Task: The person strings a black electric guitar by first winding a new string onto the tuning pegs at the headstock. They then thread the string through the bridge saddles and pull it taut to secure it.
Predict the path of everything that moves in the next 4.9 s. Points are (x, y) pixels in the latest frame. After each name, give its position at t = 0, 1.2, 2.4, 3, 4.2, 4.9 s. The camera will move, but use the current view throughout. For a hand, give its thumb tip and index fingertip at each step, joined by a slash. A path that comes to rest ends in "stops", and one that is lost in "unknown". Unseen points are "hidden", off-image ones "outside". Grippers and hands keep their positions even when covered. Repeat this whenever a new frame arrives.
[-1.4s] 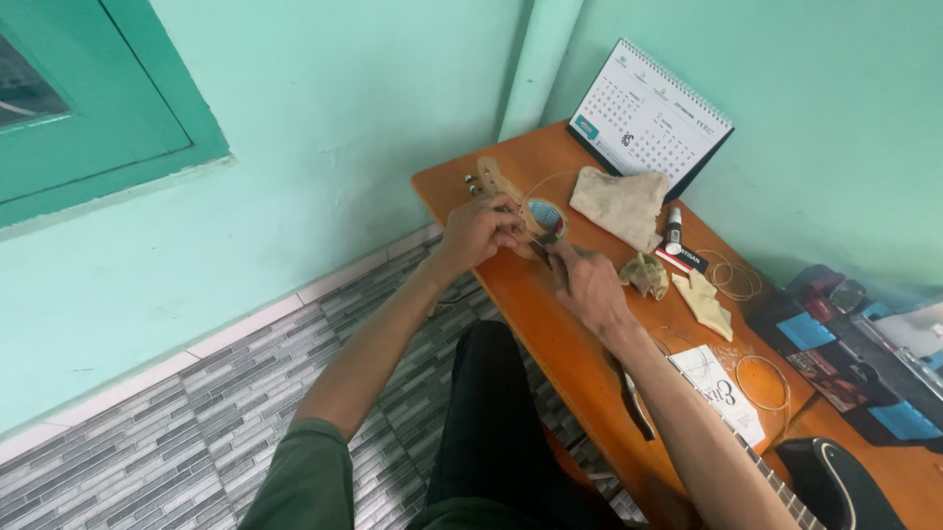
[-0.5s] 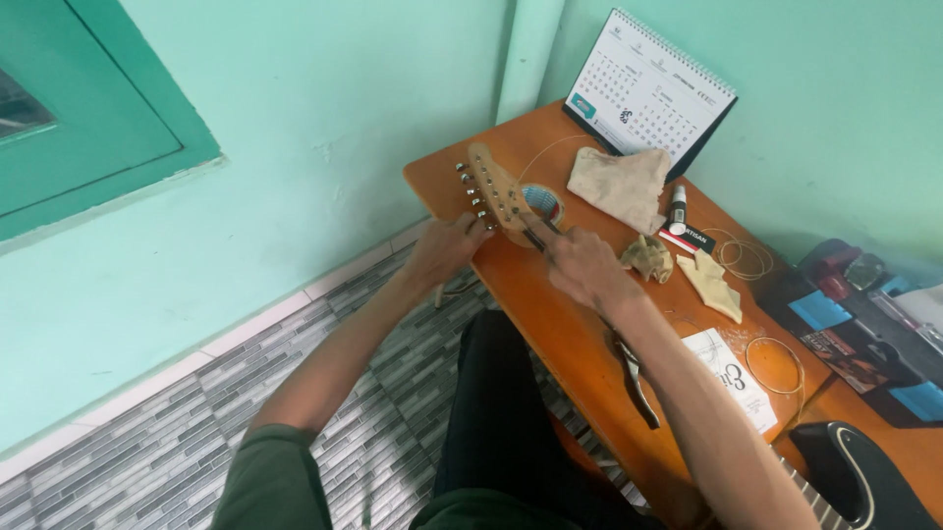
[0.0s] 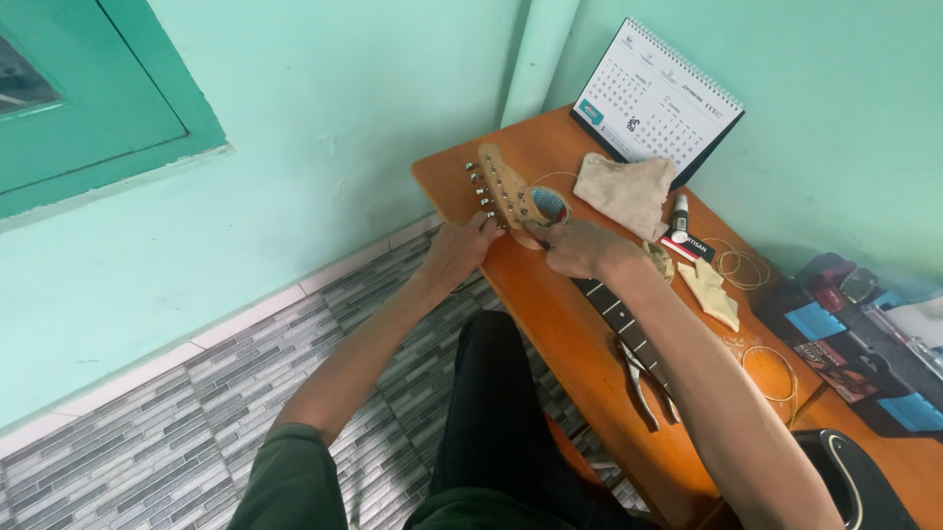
metal guitar string: (532, 184) (523, 169) (524, 166) (525, 172) (534, 164) (533, 177)
left hand: (501, 234)/(490, 227) (492, 233)/(479, 239) (502, 222)/(482, 246) (497, 230)/(481, 233) (502, 225)/(487, 235) (495, 232)/(481, 226)
right hand: (570, 258)/(537, 249) (560, 243)/(534, 233) (564, 246)/(535, 235) (561, 244)/(539, 236) (557, 242)/(535, 229) (540, 243)/(536, 251)

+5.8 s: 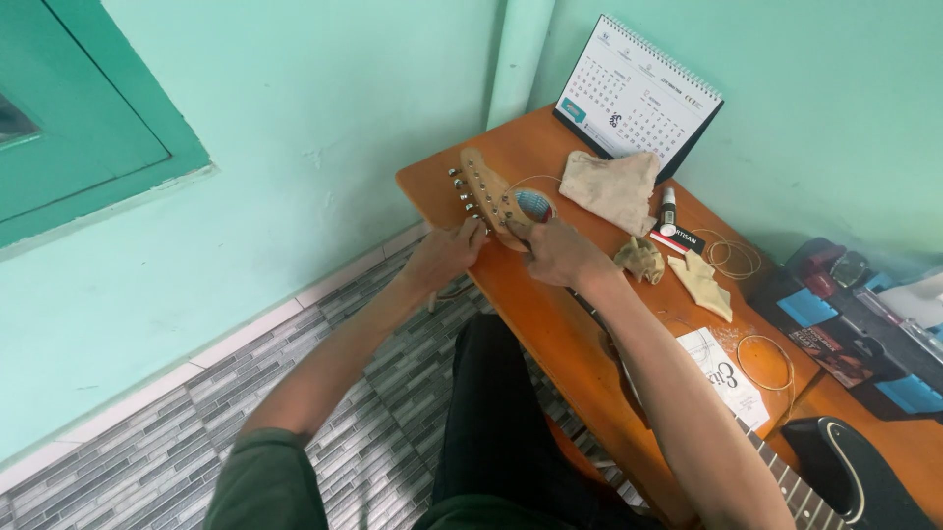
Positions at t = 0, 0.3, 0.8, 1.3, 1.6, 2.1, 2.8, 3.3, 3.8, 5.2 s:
metal guitar string: (526, 178) (527, 181) (527, 177) (503, 202) (474, 224) (449, 197) (447, 202) (448, 207) (443, 215) (452, 248)
left hand: (466, 238)/(475, 229) (487, 226)/(476, 252) (475, 213)/(508, 190) (525, 194)/(502, 181) (463, 211)/(464, 198) (468, 235)/(471, 231) (485, 224)/(488, 241) (485, 241)/(469, 237) (482, 223)/(480, 240) (486, 235)/(471, 235)
right hand: (523, 251)/(527, 258) (522, 249)/(533, 260) (526, 252)/(529, 258) (529, 248)/(535, 258) (528, 245)/(533, 256) (530, 251)/(540, 265) (529, 246)/(536, 258) (530, 249)/(535, 260) (533, 249)/(534, 259) (540, 236)/(544, 237)

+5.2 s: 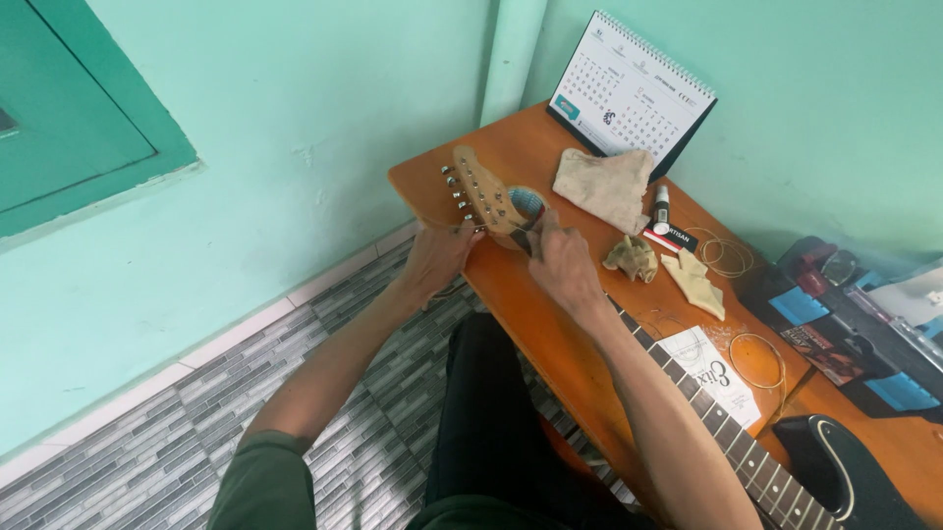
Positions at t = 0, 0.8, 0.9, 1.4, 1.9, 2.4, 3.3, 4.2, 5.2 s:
metal guitar string: (446, 247) (452, 259) (453, 260) (458, 258) (459, 255) (463, 259) (474, 257) (485, 260) (543, 217)
left hand: (480, 233)/(465, 234) (472, 239)/(471, 227) (471, 238)/(472, 228) (483, 228)/(475, 248) (485, 229)/(469, 246) (482, 232)/(468, 238) (476, 219)/(470, 240) (474, 221)/(476, 241) (542, 224)/(534, 213)
right hand: (535, 235)/(538, 236) (536, 239)/(532, 241) (535, 242)/(532, 244) (534, 239)/(533, 239) (531, 244)/(518, 233) (530, 243)/(518, 226) (531, 241)/(515, 232) (526, 237)/(523, 253) (531, 248)/(532, 269)

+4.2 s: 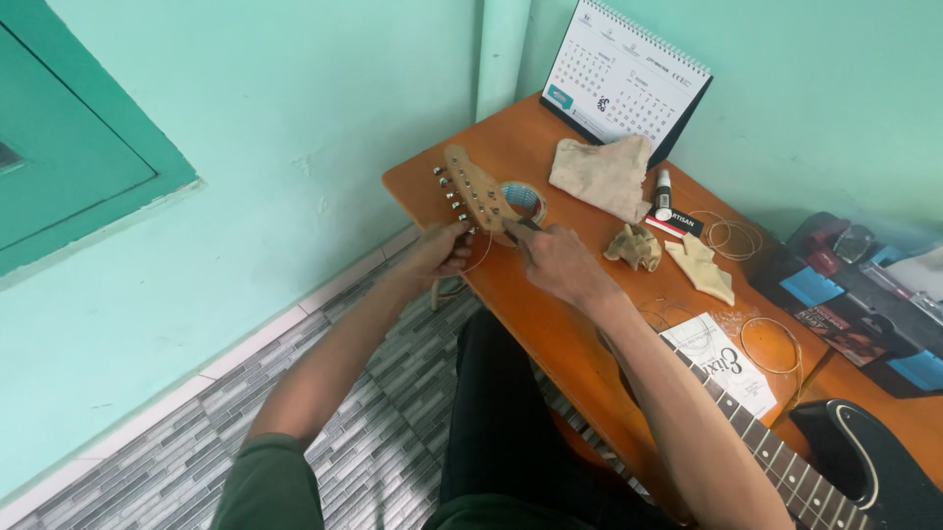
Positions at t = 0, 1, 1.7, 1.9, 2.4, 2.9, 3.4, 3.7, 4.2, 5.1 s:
metal guitar string: (480, 261) (537, 213) (493, 256) (490, 261) (494, 268) (500, 275) (506, 284) (510, 290) (513, 305) (538, 240)
left hand: (470, 221)/(473, 240) (537, 220)/(528, 209) (450, 239)/(460, 227) (455, 236)/(463, 226) (471, 222)/(473, 239) (472, 220)/(478, 247) (473, 240)/(458, 228) (477, 240)/(457, 229) (474, 238)/(468, 230) (536, 248)/(557, 214)
right hand: (520, 234)/(519, 251) (526, 245)/(528, 266) (521, 245)/(529, 267) (527, 248)/(534, 269) (525, 247)/(532, 270) (524, 247)/(529, 269) (524, 250)/(530, 269) (517, 243)/(524, 262) (511, 278)/(508, 247) (517, 238)/(534, 248)

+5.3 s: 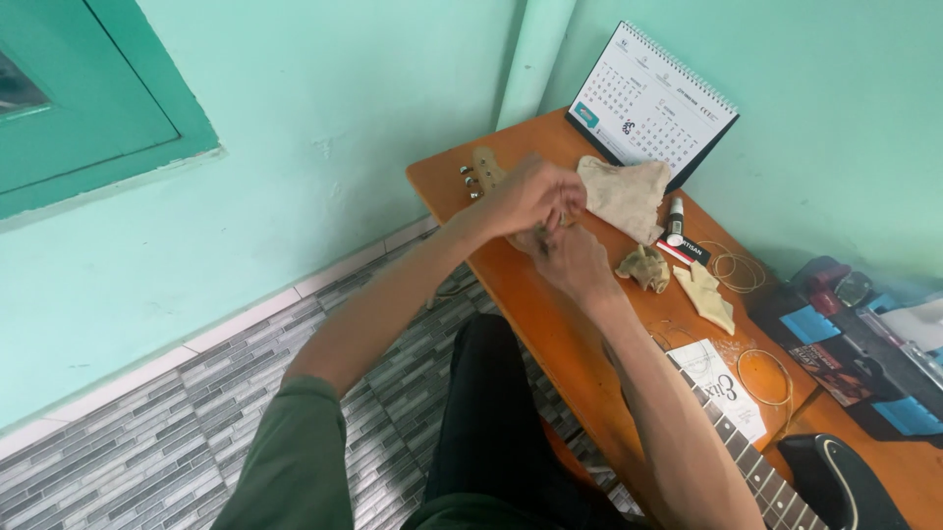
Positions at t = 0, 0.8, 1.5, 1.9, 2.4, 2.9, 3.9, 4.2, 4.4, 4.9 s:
metal guitar string: (567, 218) (569, 242) (578, 251) (572, 246) (576, 242) (583, 241) (586, 242) (582, 235) stops
left hand: (565, 194)/(604, 188) (501, 234)/(484, 227) (493, 222)/(494, 245) (493, 238)/(483, 237) (495, 219)/(497, 247) (494, 223)/(497, 243) (497, 243)/(481, 233) (473, 240)/(486, 226) (493, 235)/(485, 232) (491, 243)/(481, 234)
right hand: (526, 240)/(546, 257) (523, 247)/(540, 257) (518, 253)/(545, 269) (521, 258)/(548, 273) (521, 255)/(543, 260) (527, 268)/(548, 268) stops

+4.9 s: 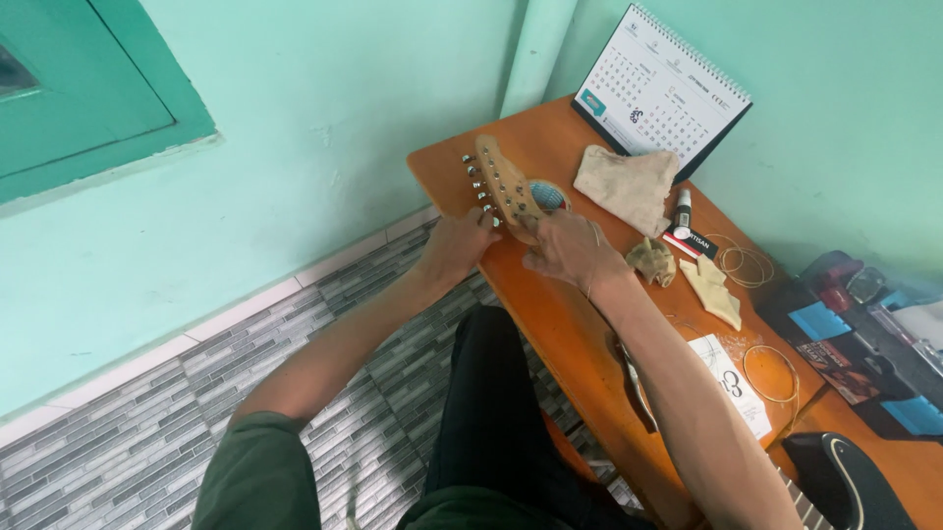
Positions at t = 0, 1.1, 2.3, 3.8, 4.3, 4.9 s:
metal guitar string: (591, 224) (570, 215) (574, 194) (558, 176) (551, 172) (548, 166)
left hand: (493, 233)/(484, 224) (491, 227)/(484, 216) (475, 243)/(486, 221) (496, 236)/(483, 221) (486, 227)/(490, 218) (496, 222)/(487, 215)
right hand: (528, 257)/(544, 250) (523, 258)/(527, 229) (554, 252)/(526, 229) (549, 253)/(527, 230) (553, 251)/(525, 228) (527, 253)/(531, 209)

